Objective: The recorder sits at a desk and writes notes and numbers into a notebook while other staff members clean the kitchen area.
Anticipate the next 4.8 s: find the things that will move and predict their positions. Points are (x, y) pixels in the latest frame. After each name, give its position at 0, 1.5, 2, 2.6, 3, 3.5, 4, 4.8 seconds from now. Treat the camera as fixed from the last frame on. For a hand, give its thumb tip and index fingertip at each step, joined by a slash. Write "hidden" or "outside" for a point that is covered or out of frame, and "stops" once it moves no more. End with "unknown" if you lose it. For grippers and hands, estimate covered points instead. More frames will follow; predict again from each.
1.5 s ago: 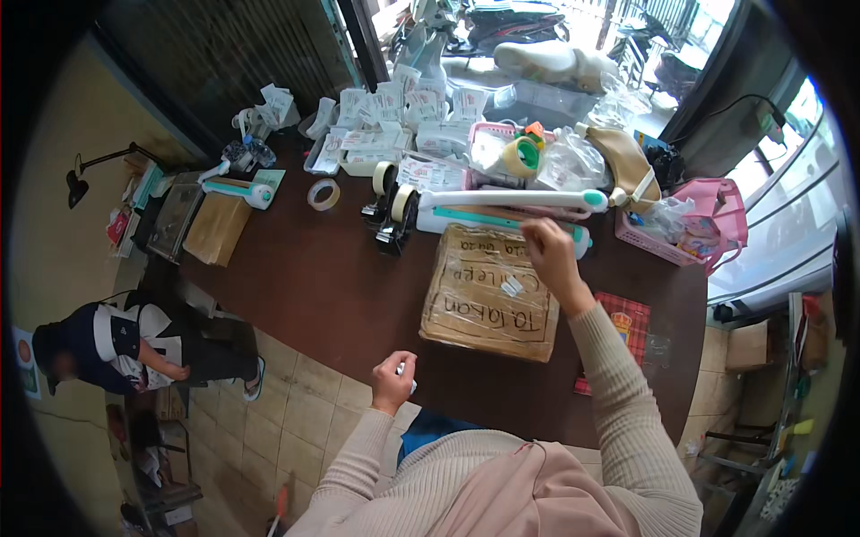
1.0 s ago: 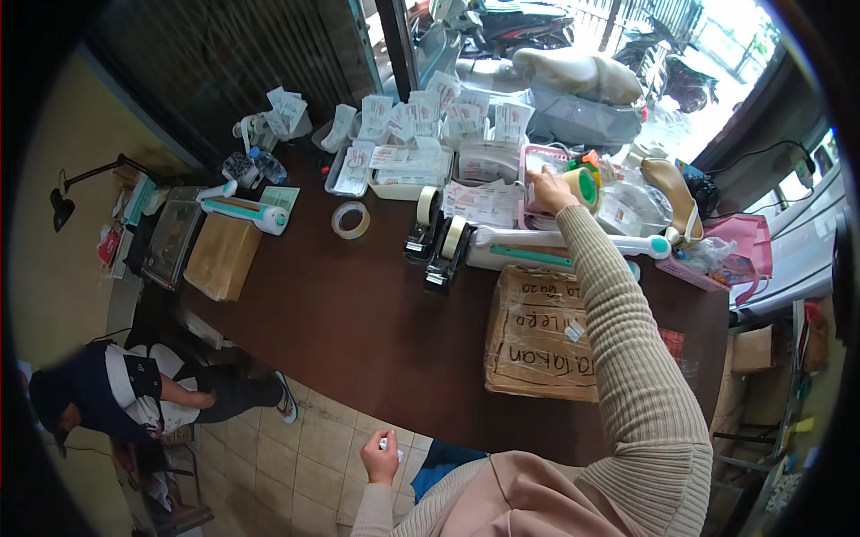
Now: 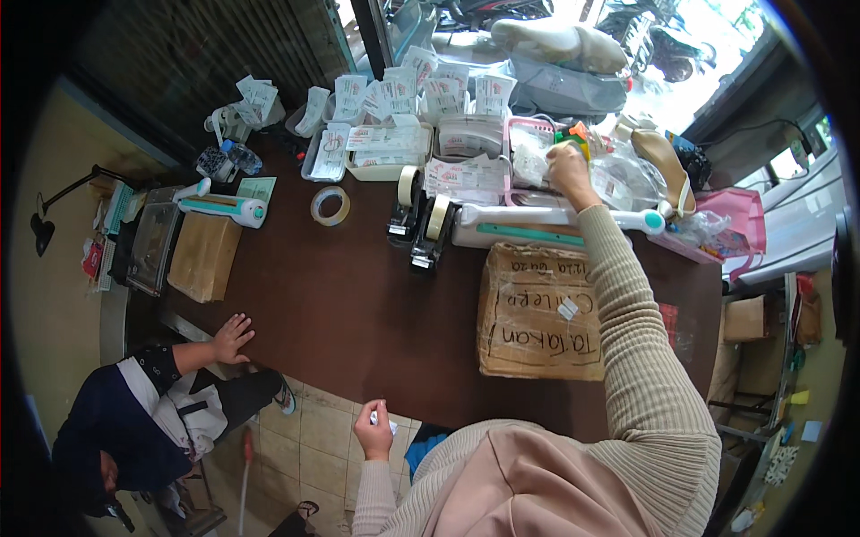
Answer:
crumpled white and black scraps: (382, 422) (520, 482) (551, 462) (566, 503) (586, 511) (628, 522) (651, 510) (651, 510)
left hand: (383, 402)/(383, 402) (607, 434)/(639, 422) (651, 450)/(664, 446) (689, 465)/(687, 460) (683, 462)/(681, 459) (711, 454)/(717, 439) (699, 536)/outside (695, 493)/(690, 491)
right hand: (553, 159)/(548, 155) (586, 507)/(573, 505) (597, 519)/(594, 504) outside/(619, 534) outside outside outside/(695, 531) (682, 456)/(683, 446)

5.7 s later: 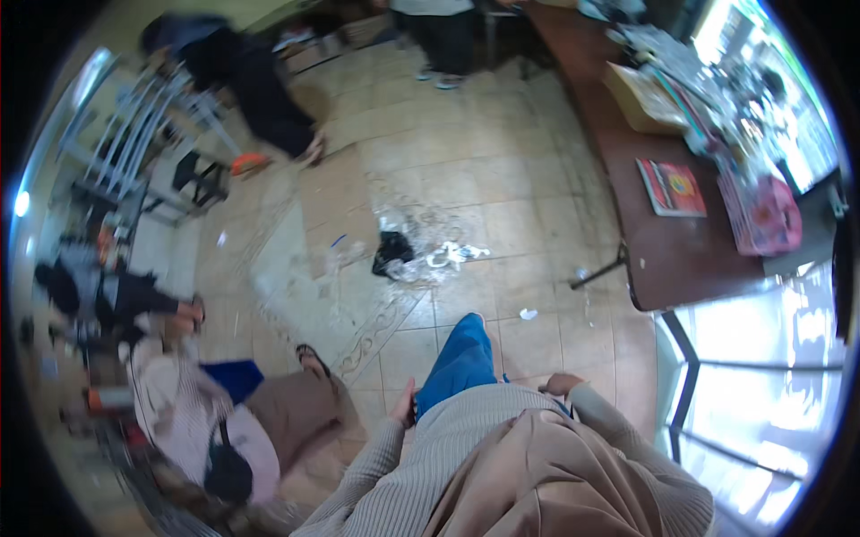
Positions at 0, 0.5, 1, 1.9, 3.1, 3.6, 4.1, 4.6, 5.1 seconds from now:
red plaid notebook: (672, 189) (672, 189) (672, 189) (672, 189) (685, 234) (685, 231) (668, 244) (677, 240) (690, 244)
black pen: hidden hidden hidden hidden hidden hidden (682, 250) (721, 278) (709, 285)
left hand: (411, 379)/(431, 391) (440, 341)/(431, 341) (449, 341)/(447, 342) (485, 364)/(479, 368) (657, 277)/(660, 239) (656, 267)/(644, 248) (673, 313)/(667, 321) (627, 275)/(603, 262) (634, 257)/(617, 231)
right hand: (534, 389)/(545, 390) (572, 360)/(574, 370) (644, 215)/(649, 209) (662, 247)/(649, 234) (714, 323)/(714, 331) (712, 298)/(709, 298) (687, 269)/(692, 268) (712, 263)/(715, 255) (698, 282)/(706, 268)

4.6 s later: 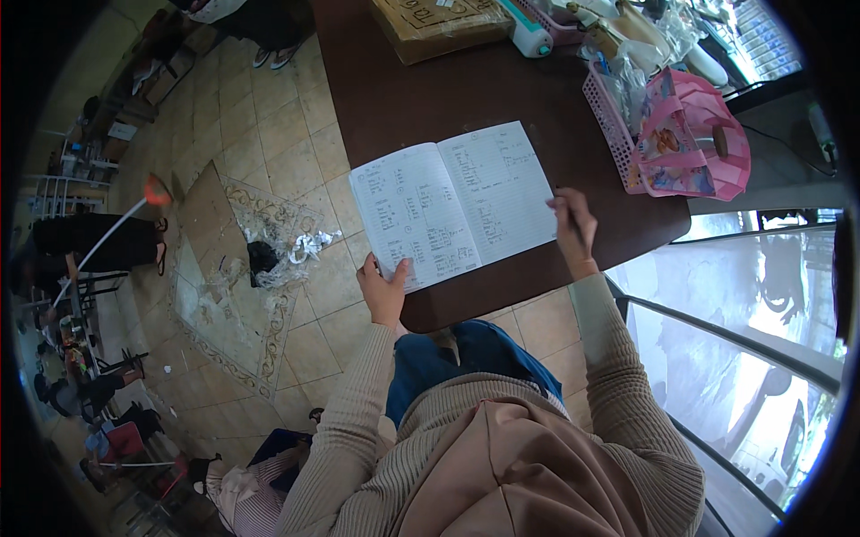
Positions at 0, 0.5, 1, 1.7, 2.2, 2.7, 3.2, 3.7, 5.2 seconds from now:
red plaid notebook: (454, 204) (484, 201) (482, 207) (473, 211) (468, 199) stops
black pen: (575, 226) (557, 237) (478, 248) (469, 248) (508, 233) (555, 223) stops
left hand: (405, 263)/(375, 252) (411, 236)/(370, 216) (383, 205)/(352, 207) (390, 209)/(352, 206) (399, 211)/(354, 208) stops
right hand: (556, 204)/(558, 192) (539, 235)/(551, 212) (461, 246)/(469, 222) (453, 255)/(459, 229) (492, 220)/(492, 204) (522, 204)/(533, 203) (523, 193)/(533, 205) (530, 192)/(534, 205) (531, 190)/(535, 204)

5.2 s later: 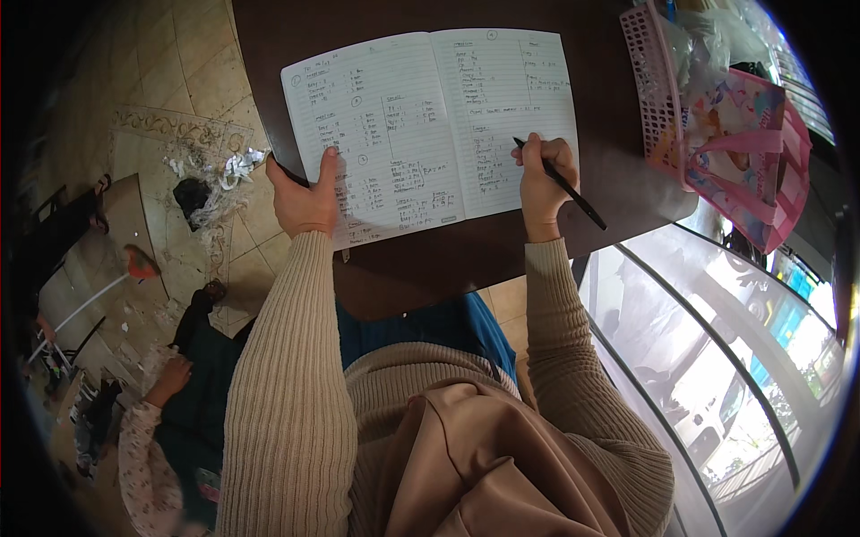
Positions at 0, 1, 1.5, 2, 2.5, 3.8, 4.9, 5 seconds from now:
black pen: (560, 183) (555, 184) (555, 185) (554, 191) (560, 193) (552, 201) (553, 214) (552, 214)
right hand: (531, 135)/(533, 156) (528, 136)/(533, 157) (527, 138)/(535, 159) (526, 144)/(536, 166) (528, 146)/(538, 169) (523, 155)/(533, 178) (525, 167)/(536, 191) (524, 166)/(534, 189)

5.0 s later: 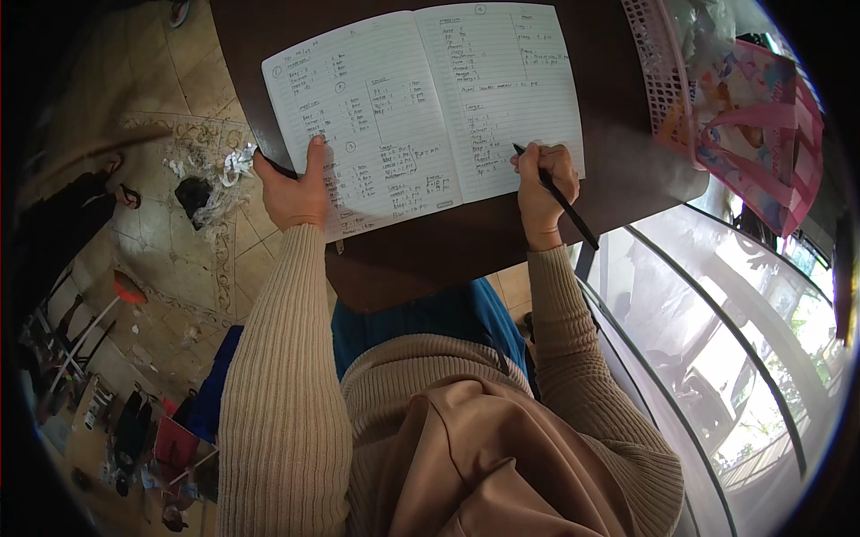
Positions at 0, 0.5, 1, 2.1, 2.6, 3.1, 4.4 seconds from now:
black pen: (556, 195) (558, 204) (555, 200) (556, 209) (557, 215) (580, 185) (560, 164)
right hand: (525, 145)/(536, 169) (529, 153)/(539, 175) (527, 151)/(538, 174) (532, 158)/(539, 183) (529, 166)/(539, 189) (547, 133)/(554, 149) (529, 116)/(538, 138)

